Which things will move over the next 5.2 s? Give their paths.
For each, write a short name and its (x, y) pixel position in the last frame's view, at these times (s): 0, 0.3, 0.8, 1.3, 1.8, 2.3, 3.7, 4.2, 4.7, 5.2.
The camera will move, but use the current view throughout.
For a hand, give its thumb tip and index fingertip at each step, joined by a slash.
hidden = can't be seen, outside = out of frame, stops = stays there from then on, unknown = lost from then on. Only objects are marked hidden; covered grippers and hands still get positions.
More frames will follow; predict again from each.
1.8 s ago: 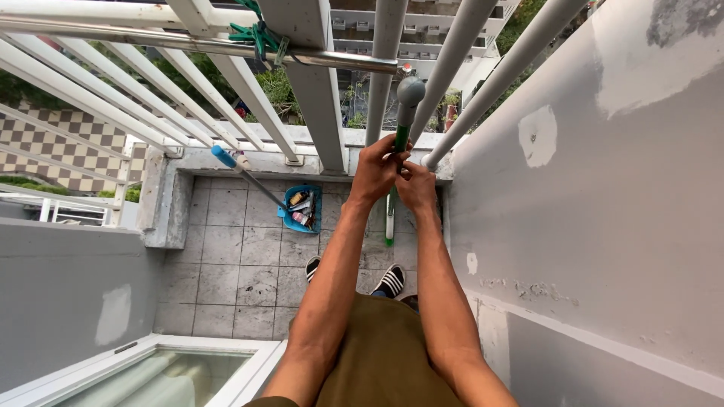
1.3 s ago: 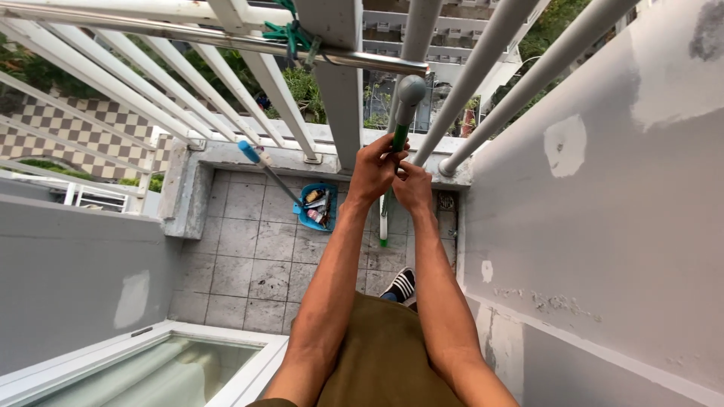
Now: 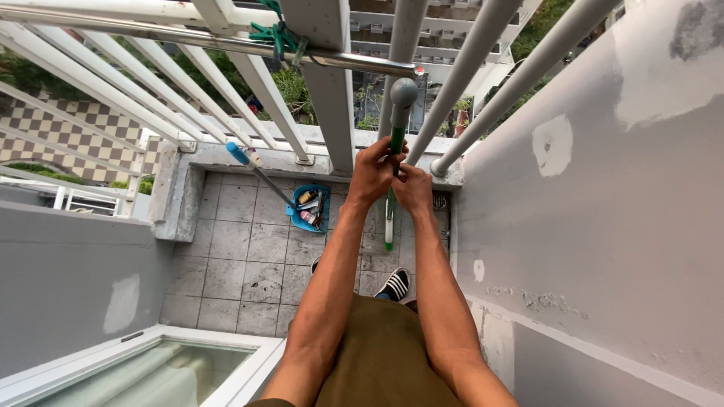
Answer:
green broom with grey handle cap: (397, 140) (379, 138) (372, 136) (397, 139) (391, 141) (375, 139) (383, 139) (382, 136) (399, 139) (390, 140)
left hand: (400, 156)/(405, 145) (380, 152)/(384, 140) (366, 152)/(372, 134) (399, 154)/(403, 141) (392, 154)/(396, 141) (371, 154)/(377, 137) (383, 153)/(387, 139) (376, 153)/(383, 133) (402, 155)/(406, 141) (393, 154)/(396, 141)
right hand: (391, 174)/(391, 170) (375, 172)/(372, 167) (366, 170)/(363, 164) (388, 172)/(390, 164) (385, 174)/(387, 165) (367, 173)/(365, 167) (374, 173)/(375, 164) (374, 172)/(370, 165) (390, 172)/(392, 164) (382, 173)/(383, 165)

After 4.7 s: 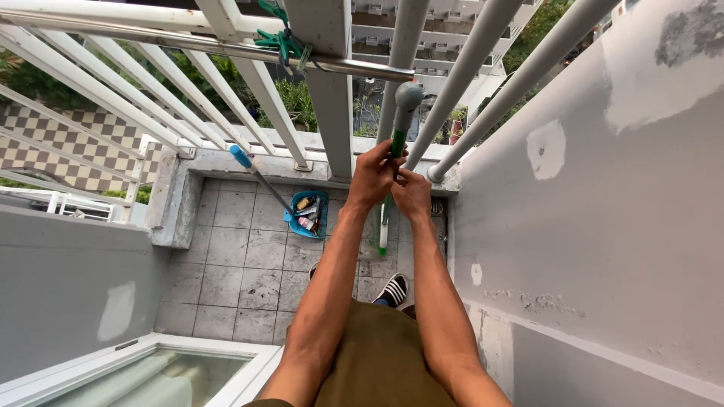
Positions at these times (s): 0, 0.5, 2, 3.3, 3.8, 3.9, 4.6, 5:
green broom with grey handle cap: (398, 144) (389, 144) (399, 143) (397, 143) (388, 142) (383, 142) (380, 138) (392, 139)
left hand: (400, 159)/(404, 146) (392, 158)/(395, 145) (401, 158)/(405, 144) (399, 157)/(404, 147) (389, 156)/(393, 143) (385, 155)/(389, 143) (375, 155)/(380, 138) (392, 154)/(395, 139)
right hand: (388, 177)/(391, 169) (380, 177)/(382, 170) (390, 175)/(392, 167) (386, 175)/(389, 170) (379, 176)/(381, 169) (375, 176)/(375, 168) (366, 173)/(364, 168) (382, 175)/(383, 167)

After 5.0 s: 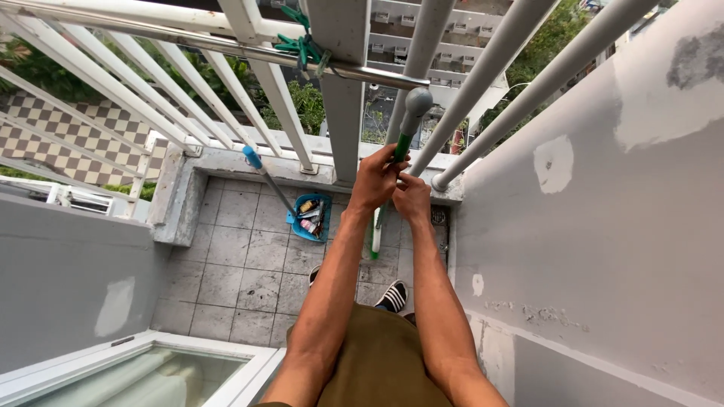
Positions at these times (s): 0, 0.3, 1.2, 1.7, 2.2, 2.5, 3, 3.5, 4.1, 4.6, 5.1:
green broom with grey handle cap: (403, 147) (405, 150) (389, 146) (407, 149) (404, 150) (388, 147) (391, 145) (401, 147) (399, 149) (387, 146) (405, 147)
left hand: (402, 161)/(406, 147) (409, 165)/(412, 154) (386, 162)/(390, 147) (407, 163)/(411, 152) (407, 164)/(412, 152) (388, 162)/(393, 150) (387, 160)/(392, 145) (404, 162)/(408, 151) (401, 162)/(405, 150) (384, 160)/(390, 148) (403, 161)/(408, 149)
right hand: (390, 182)/(391, 173) (393, 182)/(396, 176) (375, 180)/(374, 173) (392, 181)/(394, 174) (393, 182)/(397, 175) (378, 181)/(379, 176) (378, 178)/(377, 173) (390, 182)/(392, 175) (388, 181)/(389, 174) (377, 180)/(373, 171) (391, 180)/(393, 172)

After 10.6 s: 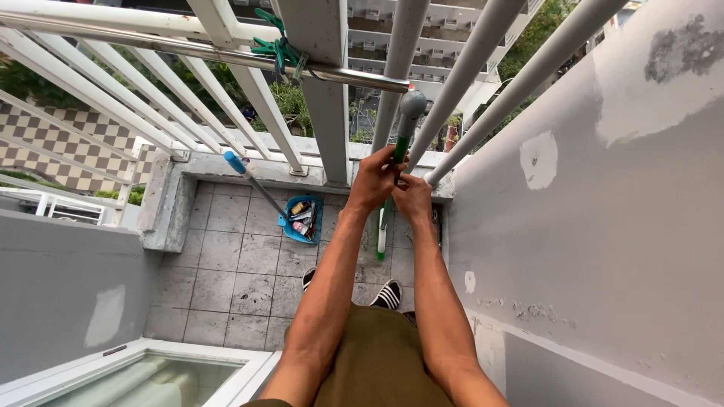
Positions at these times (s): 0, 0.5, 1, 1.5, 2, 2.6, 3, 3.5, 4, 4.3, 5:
green broom with grey handle cap: (400, 149) (374, 148) (375, 147) (390, 149) (387, 149) (377, 149) (389, 148) (385, 152) (371, 148) (368, 147) (388, 151)
left hand: (403, 163)/(407, 152) (374, 163)/(377, 150) (373, 162)/(376, 150) (391, 164)/(395, 153) (388, 163)/(392, 153) (374, 164)/(378, 151) (389, 163)/(391, 149) (387, 165)/(391, 155) (370, 163)/(374, 150) (368, 162)/(369, 152) (389, 165)/(393, 154)
right hand: (388, 182)/(391, 176) (365, 181)/(366, 176) (363, 181)/(362, 173) (380, 184)/(383, 176) (377, 182)/(380, 175) (366, 182)/(365, 174) (375, 185)/(377, 176) (378, 185)/(381, 177) (361, 182)/(361, 176) (357, 181)/(356, 176) (377, 185)/(382, 176)

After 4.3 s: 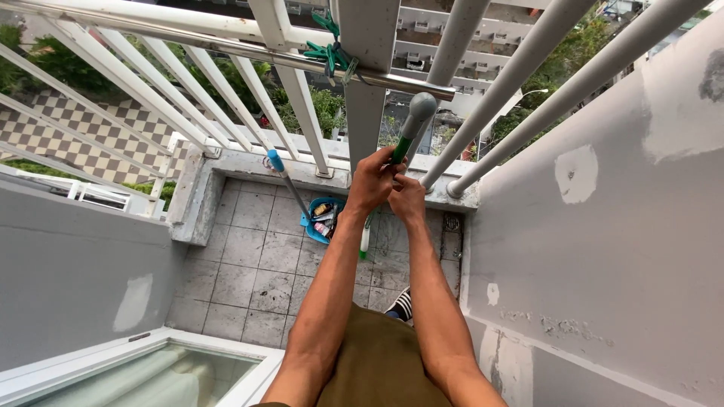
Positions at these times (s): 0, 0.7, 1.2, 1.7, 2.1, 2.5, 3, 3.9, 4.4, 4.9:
green broom with grey handle cap: (400, 150) (420, 156) (409, 150) (402, 150) (413, 149) (418, 154) (406, 152) (416, 154) (416, 154) (412, 149)
left hand: (401, 165)/(404, 155) (422, 170)/(427, 159) (409, 166)/(413, 157) (401, 165)/(404, 153) (412, 165)/(417, 148) (420, 168)/(426, 158) (407, 166)/(412, 155) (416, 167)/(420, 155) (419, 167)/(424, 157) (410, 162)/(415, 152)
right hand: (385, 184)/(384, 179) (406, 188)/(410, 180) (396, 184)/(398, 177) (388, 186)/(387, 178) (399, 184)/(400, 176) (406, 185)/(409, 179) (395, 185)/(395, 179) (404, 188)/(406, 178) (405, 184)/(408, 177) (397, 182)/(399, 174)

